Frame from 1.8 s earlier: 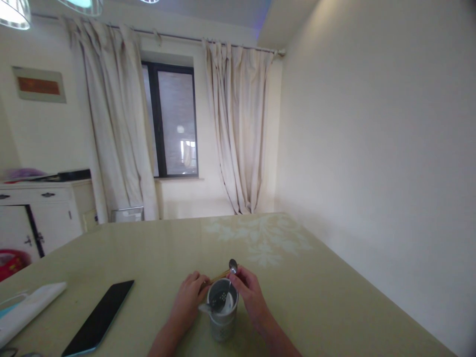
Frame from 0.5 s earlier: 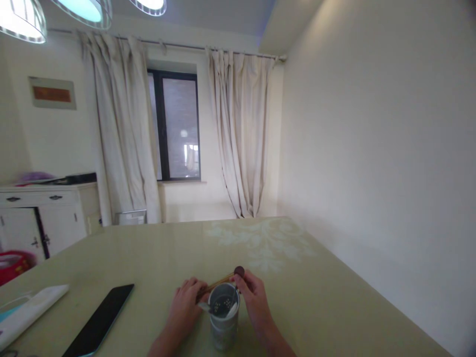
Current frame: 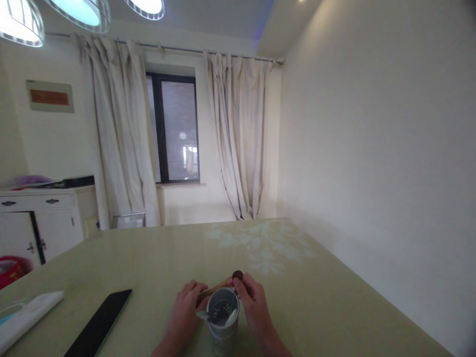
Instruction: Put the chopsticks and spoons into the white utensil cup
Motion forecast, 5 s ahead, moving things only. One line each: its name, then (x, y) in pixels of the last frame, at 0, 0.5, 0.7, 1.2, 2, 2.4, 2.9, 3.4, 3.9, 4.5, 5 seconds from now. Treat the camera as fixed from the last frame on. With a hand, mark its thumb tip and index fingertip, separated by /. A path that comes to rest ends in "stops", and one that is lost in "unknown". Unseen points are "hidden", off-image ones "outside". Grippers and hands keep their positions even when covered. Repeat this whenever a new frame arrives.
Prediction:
small metal spoon: (235, 292) (233, 293) (231, 294) (241, 288) (245, 267) (227, 276) (209, 268) (198, 271) (199, 275) stops
large metal spoon: (208, 318) (208, 318) (208, 318) (208, 318) (208, 318) (208, 318) (208, 318) (208, 318) (223, 304) (238, 289) (234, 267)
left hand: (205, 297)/(209, 292) (204, 293)/(209, 292) (202, 292)/(209, 289) (205, 296)/(205, 279) (201, 295)/(197, 281) (209, 285)/(214, 267) (199, 288)/(208, 278) (186, 290)/(195, 278) (186, 293)/(195, 279) (186, 291)/(195, 289) (187, 291)/(197, 285)
right hand: (234, 278)/(228, 287) (235, 277)/(230, 286) (235, 278)/(228, 285) (256, 265)/(248, 265) (256, 267)/(259, 265) (240, 271)/(241, 270) (241, 272)/(238, 265) outside/(192, 316) (193, 345)/(194, 309) (249, 296)/(245, 273) (255, 268)/(252, 260)

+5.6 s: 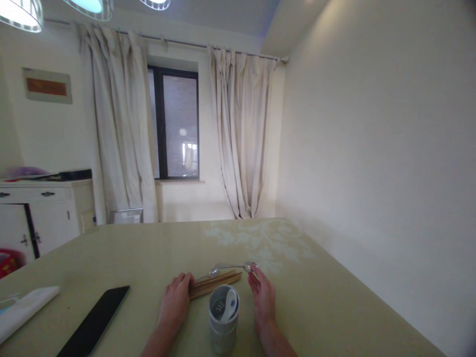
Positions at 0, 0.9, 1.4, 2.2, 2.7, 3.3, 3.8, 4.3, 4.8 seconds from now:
large metal spoon: (234, 266) (232, 266) (228, 265) (201, 277) stops
white ceramic spoon: (229, 305) (229, 305) (229, 305) (229, 305) (228, 307) (227, 298) (234, 276) (219, 276) (195, 270)
left hand: (184, 287)/(192, 288) (181, 286)/(191, 284) (193, 275)/(197, 263) (178, 285)/(186, 276) (178, 289)/(190, 277) (179, 290)/(192, 276) (187, 281)/(197, 269) (201, 289)/(212, 278) (175, 280)/(187, 272)
right hand: (256, 269)/(252, 267) (256, 268)/(250, 266) (259, 268)/(242, 263) (233, 279)/(232, 276) (232, 294)/(229, 282) (238, 278)/(237, 277) (246, 268)/(246, 272) (237, 274)/(234, 276) (243, 283)/(239, 271)

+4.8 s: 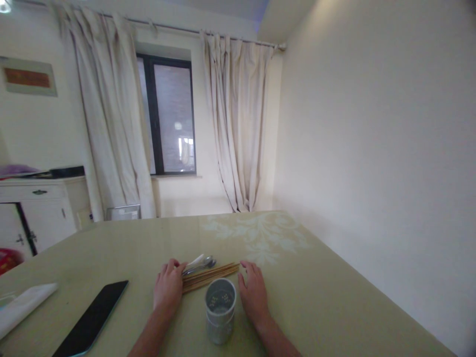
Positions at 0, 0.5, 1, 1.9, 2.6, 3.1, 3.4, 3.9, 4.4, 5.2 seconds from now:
wooden chopstick: hidden hidden hidden (229, 265) (255, 255) (230, 278) (229, 277) stops
wooden chopstick: hidden hidden hidden hidden hidden hidden hidden hidden (225, 271) (268, 254)
left hand: (175, 273)/(186, 265) (178, 268)/(185, 265) (203, 287)/(204, 292) (207, 284)/(213, 274) (197, 282)/(201, 277) (198, 286)/(204, 283) (200, 287)/(202, 290) (203, 283)/(205, 286) (213, 287)/(222, 279) (196, 283)/(201, 280)
right hand: (241, 273)/(238, 262) (240, 278)/(233, 266) (240, 269)/(239, 262) (230, 263)/(227, 261) (264, 249)/(258, 245) (231, 269)/(226, 275) (229, 269)/(227, 277) (233, 268)/(226, 276) (231, 270)/(227, 273) (277, 248)/(272, 246)

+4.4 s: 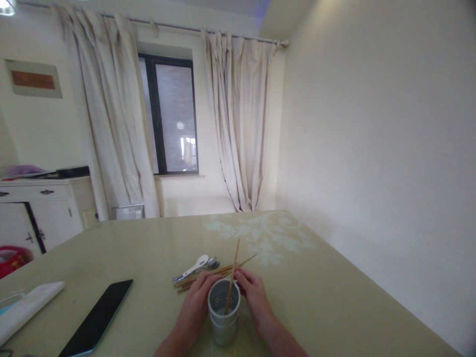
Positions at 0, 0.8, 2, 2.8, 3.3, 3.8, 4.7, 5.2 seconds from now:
wooden chopstick: (228, 272) (272, 255) (233, 276) stops
wooden chopstick: hidden hidden (220, 267) (272, 251) (238, 276) stops
wooden chopstick: hidden hidden hidden hidden hidden (238, 266) (237, 277) (241, 277)
left hand: (216, 287)/(225, 279) (199, 282)/(204, 280) (206, 280)/(214, 276) (202, 284)/(205, 286) (203, 278)/(206, 281) (216, 283)/(222, 279) (202, 284)/(205, 287) (207, 280)/(209, 284)
right hand: (234, 271)/(230, 274) (280, 249)/(276, 247) (238, 266)/(233, 276) (280, 244)/(274, 246) (246, 261)/(239, 277) (242, 262)/(237, 267) (235, 277)/(240, 290) (251, 265)/(242, 283)

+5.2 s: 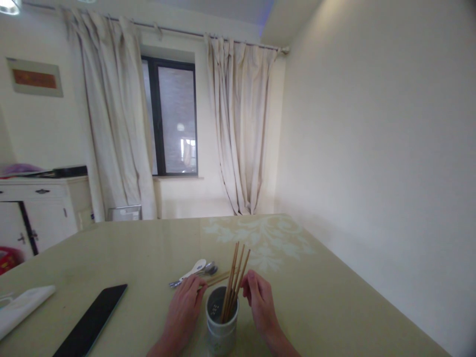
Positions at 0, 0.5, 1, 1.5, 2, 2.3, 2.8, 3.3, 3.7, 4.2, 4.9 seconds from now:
wooden chopstick: hidden hidden (222, 284) (278, 256) (266, 274) (251, 281) (239, 288) (238, 283) stops
wooden chopstick: hidden hidden (208, 287) (208, 287) (208, 287) (208, 287) (208, 287) (208, 287) (207, 291) (216, 281) (280, 262)
left hand: (204, 285)/(206, 290) (211, 288)/(213, 293) (213, 292)/(217, 293) (198, 290)/(205, 279) (200, 292)/(205, 290) (201, 291)/(204, 295) (201, 290)/(204, 293) (202, 293)/(205, 295) (202, 293)/(205, 295) (206, 285)/(209, 288) (185, 284)/(194, 270)
right hand: (250, 271)/(240, 290) (239, 273)/(234, 283) (232, 282)/(229, 283) (293, 248)/(290, 250) (277, 256)/(274, 254) (256, 266)/(253, 266) (239, 279)/(240, 293) (244, 275)/(236, 288) (246, 273)/(241, 292) (245, 268)/(235, 289) (293, 248)/(285, 252)

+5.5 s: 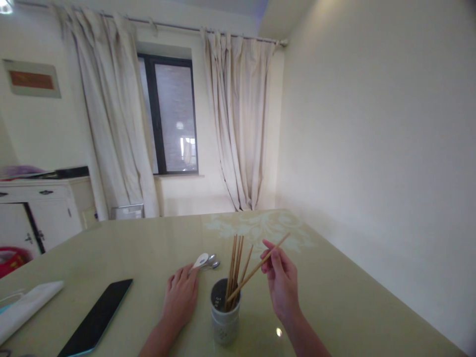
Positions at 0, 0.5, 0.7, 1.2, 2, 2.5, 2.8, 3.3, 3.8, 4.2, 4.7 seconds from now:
small metal spoon: hidden hidden hidden hidden (196, 281) (196, 281) (196, 281) (196, 281) (196, 281) (198, 282) (218, 277)
large metal spoon: (205, 267) (207, 274) (205, 277) (209, 277) (236, 275) (278, 268) (260, 281) (246, 284) (240, 292) stops
wooden chopstick: (257, 268) (242, 278) stops
left hand: (192, 279)/(199, 269) (194, 277)/(199, 274) (196, 279)/(200, 278) (204, 280)/(206, 284) (214, 284)/(221, 279) (199, 281)/(202, 274) (198, 281)/(201, 273) (199, 281)/(200, 274) (189, 277)/(194, 272) (195, 280)/(198, 284) (217, 277)/(219, 284)
right hand: (273, 249)/(263, 243) (241, 269)/(241, 270) (248, 267)/(243, 267) (254, 261)/(245, 275) (246, 262)/(243, 268) (293, 244)/(289, 253) (274, 252)/(273, 254) (261, 264)/(259, 263) (243, 273)/(245, 279) (261, 260)/(256, 280) (244, 260)/(241, 266)

